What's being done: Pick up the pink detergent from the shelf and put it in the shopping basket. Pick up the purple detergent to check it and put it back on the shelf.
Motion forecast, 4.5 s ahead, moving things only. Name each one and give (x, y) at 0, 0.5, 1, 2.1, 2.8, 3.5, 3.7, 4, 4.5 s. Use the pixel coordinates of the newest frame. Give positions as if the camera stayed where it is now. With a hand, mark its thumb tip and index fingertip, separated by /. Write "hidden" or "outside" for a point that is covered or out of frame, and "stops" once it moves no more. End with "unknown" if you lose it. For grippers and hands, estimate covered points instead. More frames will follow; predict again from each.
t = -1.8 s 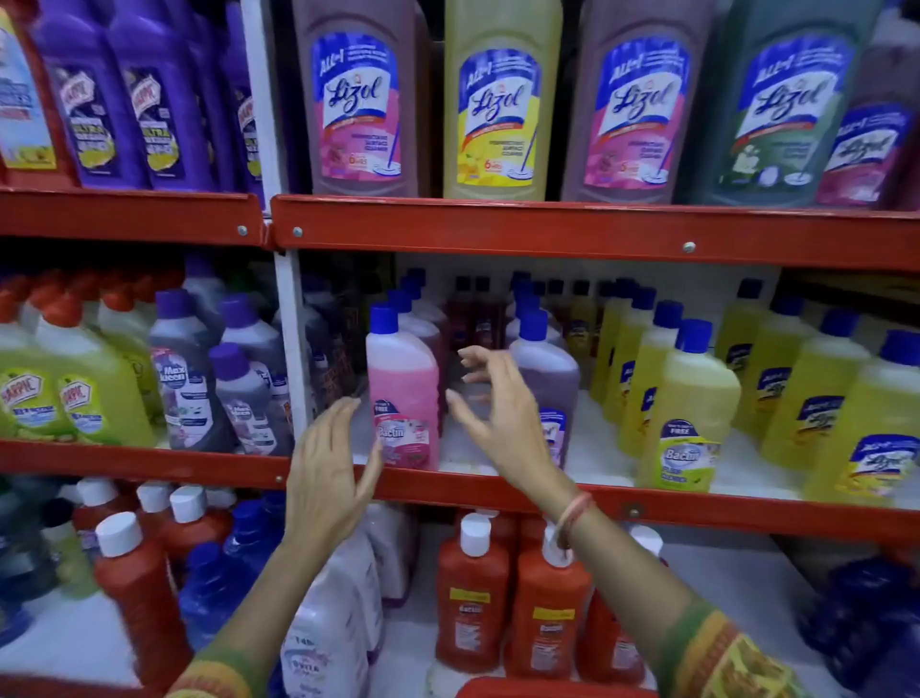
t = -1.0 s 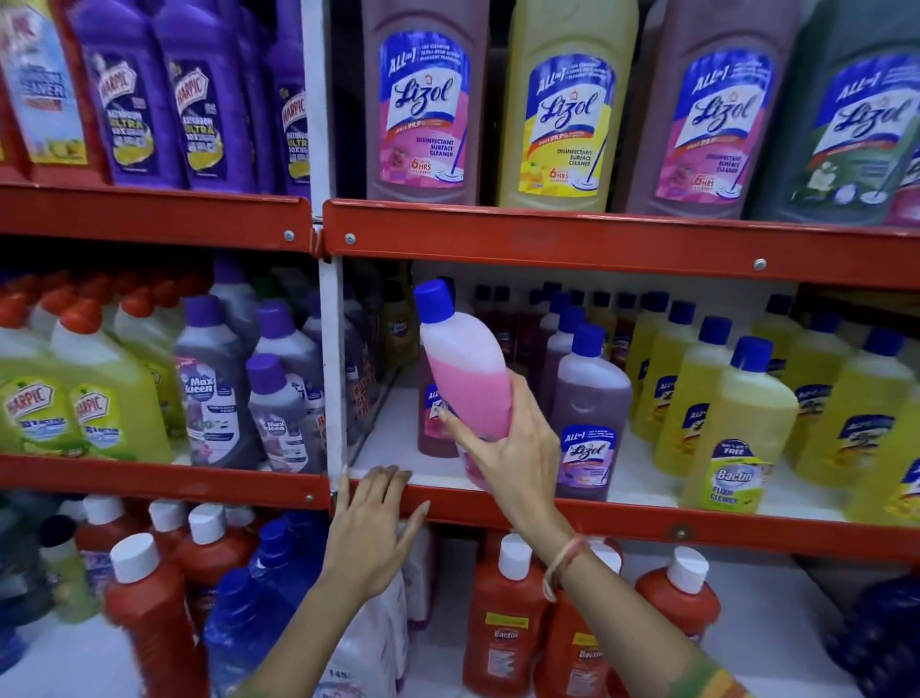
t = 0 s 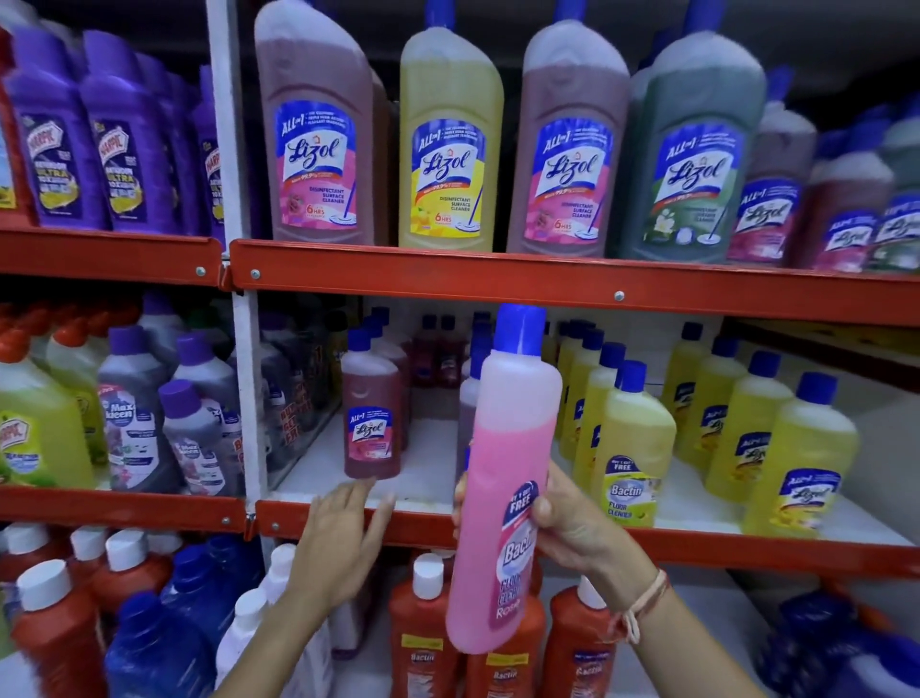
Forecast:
pink Bactol detergent bottle: (503, 482) (551, 510) outside outside hidden hidden hidden hidden hidden
purple Lizol detergent bottle: (470, 414) (470, 414) (470, 414) (470, 414) (470, 414) (522, 412) (526, 410) (558, 437) (615, 483)
left hand: (393, 495)/(378, 478) (578, 498)/(553, 434) outside/(533, 695) outside (448, 538)/(433, 501) (445, 571)/(430, 509) (443, 588)/(432, 512) stops
right hand: (504, 502)/(454, 465) (535, 572)/(531, 499) outside outside (483, 471)/(534, 416) (492, 437)/(544, 408) (505, 451)/(564, 419) (533, 470)/(566, 419) (648, 509)/(578, 469)

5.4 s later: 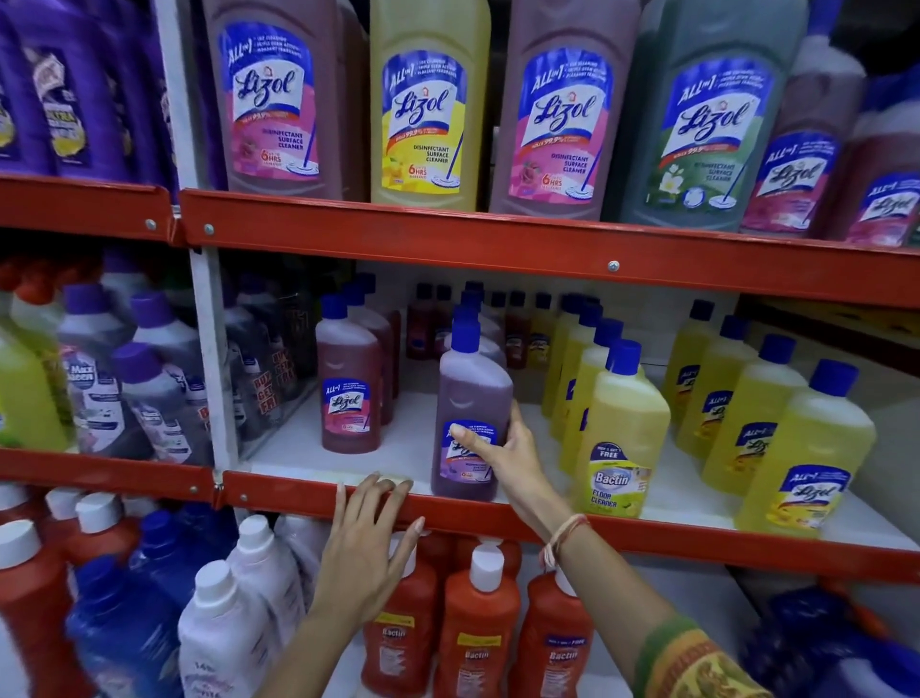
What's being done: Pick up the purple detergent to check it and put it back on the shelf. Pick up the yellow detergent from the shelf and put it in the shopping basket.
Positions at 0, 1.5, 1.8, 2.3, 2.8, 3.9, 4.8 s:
yellow Bactol detergent bottle: (621, 433) (623, 433) (642, 420) (756, 413) (758, 481) (696, 547) outside
left hand: (417, 519)/(411, 483) (576, 542)/(561, 497) (581, 550)/(562, 494) (580, 550)/(560, 498) (574, 545)/(550, 513) (719, 528)/(690, 465) outside
right hand: (451, 433)/(478, 394) (601, 470)/(619, 433) (611, 440)/(641, 413) (699, 445)/(757, 391) (807, 500)/(650, 455) (655, 594)/(648, 515) outside

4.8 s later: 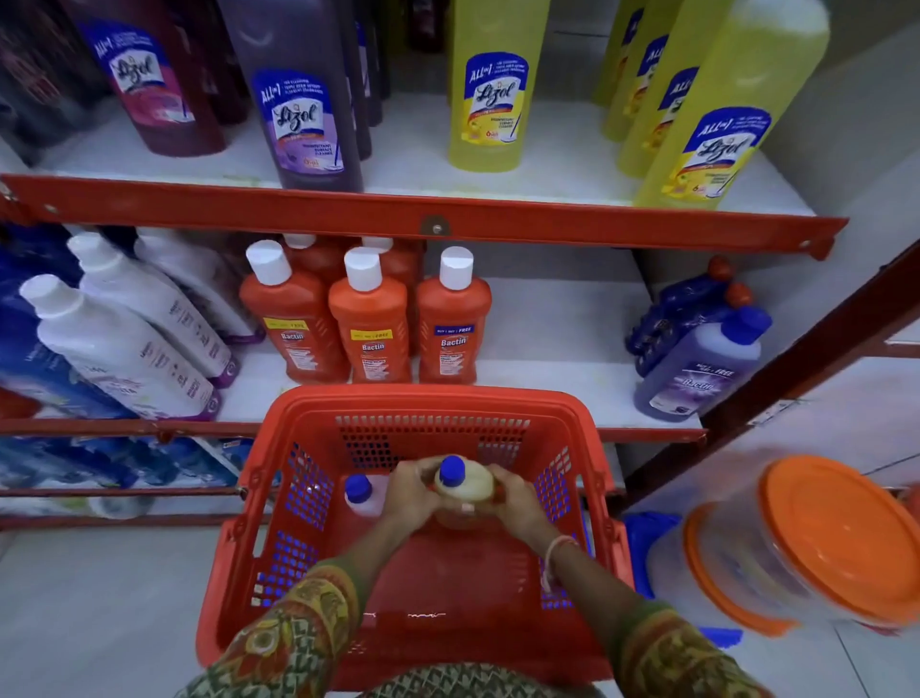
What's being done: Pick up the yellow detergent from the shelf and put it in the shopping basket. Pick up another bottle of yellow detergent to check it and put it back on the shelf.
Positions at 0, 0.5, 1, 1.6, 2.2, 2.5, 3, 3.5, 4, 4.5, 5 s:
yellow Bactol detergent bottle: (463, 492) (460, 517) (460, 526) hidden hidden hidden hidden hidden hidden hidden hidden
yellow Lizol detergent bottle: (730, 101) (730, 101) (730, 101) (730, 101) (734, 97) (747, 38) outside outside (703, 45) outside (779, 41)
left hand: (478, 514)/(465, 467) (450, 550)/(446, 502) (419, 496)/(429, 451) (510, 207)/(510, 164) (500, 198)/(486, 202) (498, 222)/(485, 186) (501, 231)/(486, 191) (506, 244)/(482, 194) (503, 252)/(481, 200) (510, 253)/(485, 192) (509, 244)/(487, 192)
right hand: (458, 512)/(472, 484) (470, 539)/(475, 504) (484, 485)/(473, 444) (671, 164)/(697, 137) (693, 116)/(747, 82) (689, 55)/(767, 22) outside (629, 17)/outside outside outside (746, 60)/outside

